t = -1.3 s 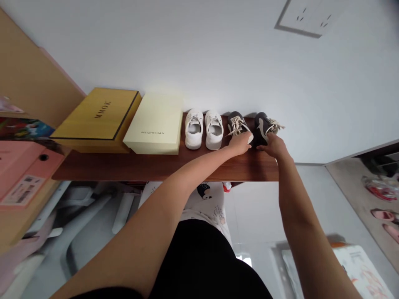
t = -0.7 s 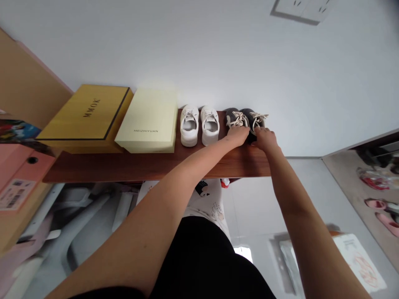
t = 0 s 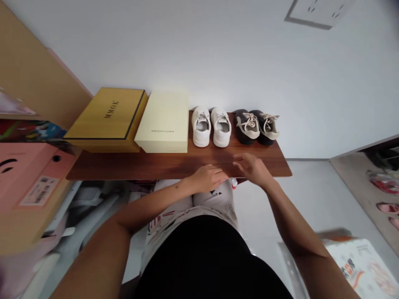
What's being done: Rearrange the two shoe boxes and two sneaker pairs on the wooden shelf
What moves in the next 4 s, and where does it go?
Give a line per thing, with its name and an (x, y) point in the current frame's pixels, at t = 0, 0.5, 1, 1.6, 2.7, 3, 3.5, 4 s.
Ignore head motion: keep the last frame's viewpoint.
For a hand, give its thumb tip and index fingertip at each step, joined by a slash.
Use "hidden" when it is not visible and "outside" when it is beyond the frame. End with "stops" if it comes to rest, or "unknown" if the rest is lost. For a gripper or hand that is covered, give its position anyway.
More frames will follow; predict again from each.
cream shoe box: (164, 121) (166, 125) (171, 126) (162, 126) (163, 123) stops
left hand: (225, 182)/(225, 183) (87, 143)/(89, 150) (88, 133)/(84, 135) (116, 159)/(117, 156) (211, 147)/(208, 136) (207, 133)/(203, 130) (201, 127)/(199, 131) (206, 144)/(195, 134)
right hand: (235, 164)/(233, 160) (168, 152)/(173, 154) (167, 134)/(170, 134) (149, 159)/(145, 157) (217, 139)/(226, 130) (221, 135)/(231, 132) (231, 132)/(232, 131) (235, 146)/(240, 144)

